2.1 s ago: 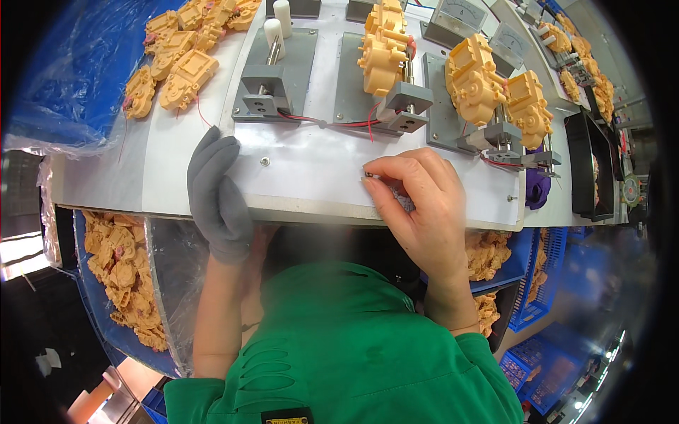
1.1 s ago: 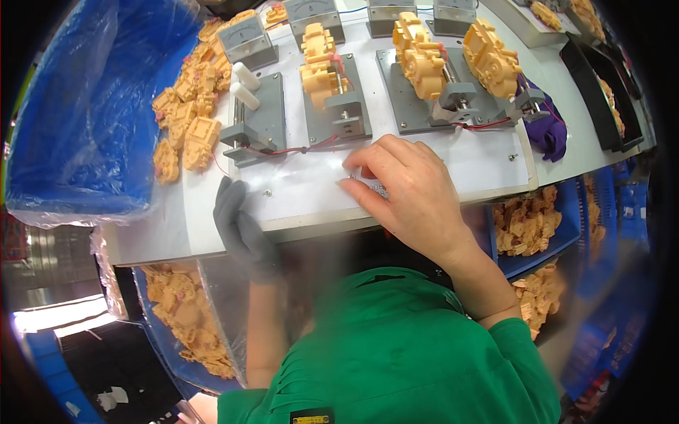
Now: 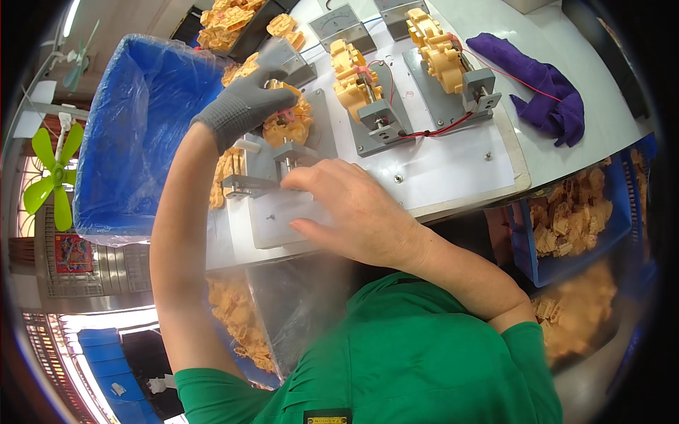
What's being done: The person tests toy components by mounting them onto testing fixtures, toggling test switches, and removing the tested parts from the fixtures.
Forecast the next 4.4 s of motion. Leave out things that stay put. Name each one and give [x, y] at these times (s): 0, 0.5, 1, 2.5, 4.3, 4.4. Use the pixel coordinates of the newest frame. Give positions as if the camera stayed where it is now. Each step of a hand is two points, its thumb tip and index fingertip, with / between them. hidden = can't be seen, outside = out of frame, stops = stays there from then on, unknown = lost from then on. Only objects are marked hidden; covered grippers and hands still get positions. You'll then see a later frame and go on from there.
left hand: [297, 96]/[287, 86] [287, 86]/[280, 78] [289, 91]/[293, 83] [247, 221]/[252, 207] stops
right hand: [302, 224]/[289, 180] [304, 221]/[296, 181] [301, 216]/[291, 178] [424, 178]/[423, 169] [415, 180]/[419, 169] [416, 180]/[420, 166]

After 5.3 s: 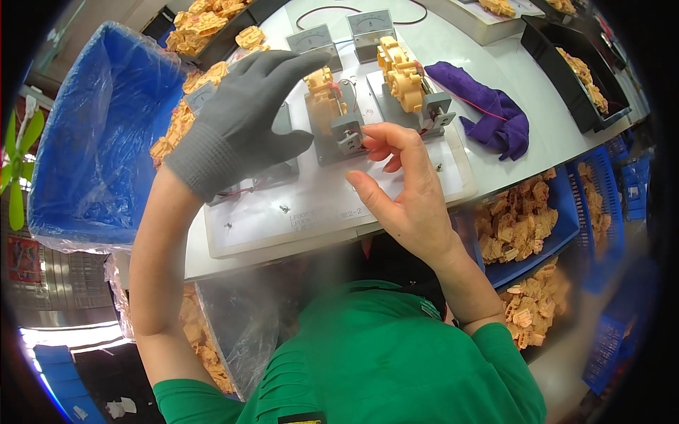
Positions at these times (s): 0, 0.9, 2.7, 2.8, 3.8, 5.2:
yellow plastic toy gearbox: [325, 99] [227, 58] hidden hidden hidden hidden
left hand: [295, 126]/[328, 58] [203, 83]/[221, 39] [202, 236]/[204, 217] [203, 236]/[204, 217] [162, 149]/[145, 100] unknown
right hand: [353, 178]/[368, 130] [348, 182]/[349, 138] [445, 174]/[444, 161] [445, 174]/[445, 161] [436, 174]/[445, 145] [465, 117]/[472, 92]

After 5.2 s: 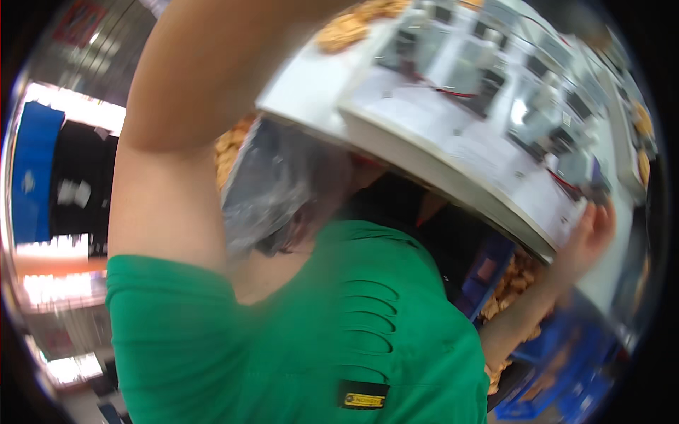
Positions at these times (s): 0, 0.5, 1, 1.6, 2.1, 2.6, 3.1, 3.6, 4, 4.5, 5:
yellow plastic toy gearbox: hidden [310, 29] [317, 24] [338, 23] [382, 9] [416, 10] [423, 20] stops
yellow plastic toy gearbox: hidden hidden [328, 5] [328, 5] [328, 5] [328, 5] [328, 5] [328, 5] [343, 11] [303, 26] outside
right hand: [590, 209]/[604, 200] [601, 205]/[614, 204] [575, 246]/[595, 233] [412, 114]/[429, 73] [390, 92]/[413, 51] [384, 98]/[400, 61] [382, 96]/[401, 58] [396, 89]/[423, 54] [400, 96]/[417, 71] [458, 129]/[481, 110] [474, 119]/[502, 97]

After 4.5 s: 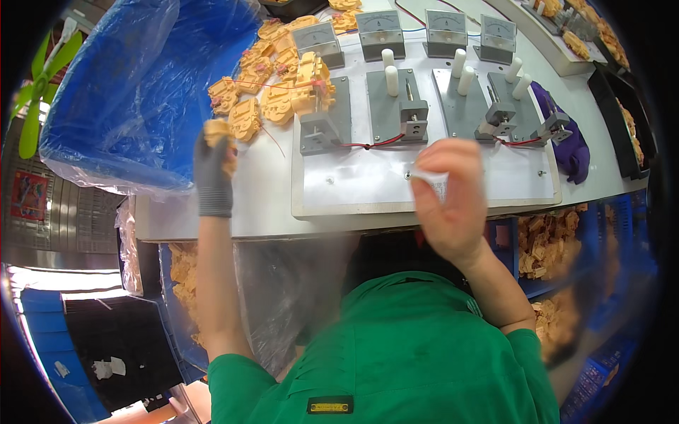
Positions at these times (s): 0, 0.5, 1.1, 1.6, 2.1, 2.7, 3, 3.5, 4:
yellow plastic toy gearbox: [221, 145] [246, 68] [362, 14] [367, 53] [394, 81] [390, 77] stops
yellow plastic toy gearbox: [245, 119] hidden hidden hidden hidden [242, 117] [218, 120] [279, 27] outside
left hand: [220, 132]/[217, 118] [205, 51]/[256, 42] outside [380, 32]/[357, 13] [407, 59]/[389, 33] [252, 131]/[236, 107] [224, 130]/[211, 118] [225, 30]/[293, 19] outside
right hand: [404, 180]/[414, 156] [412, 155]/[425, 116] [407, 158]/[413, 117] [401, 172]/[411, 140] [407, 168]/[422, 126] [416, 162]/[434, 115] [442, 174]/[458, 134] [549, 153]/[562, 133] [535, 154]/[555, 132]

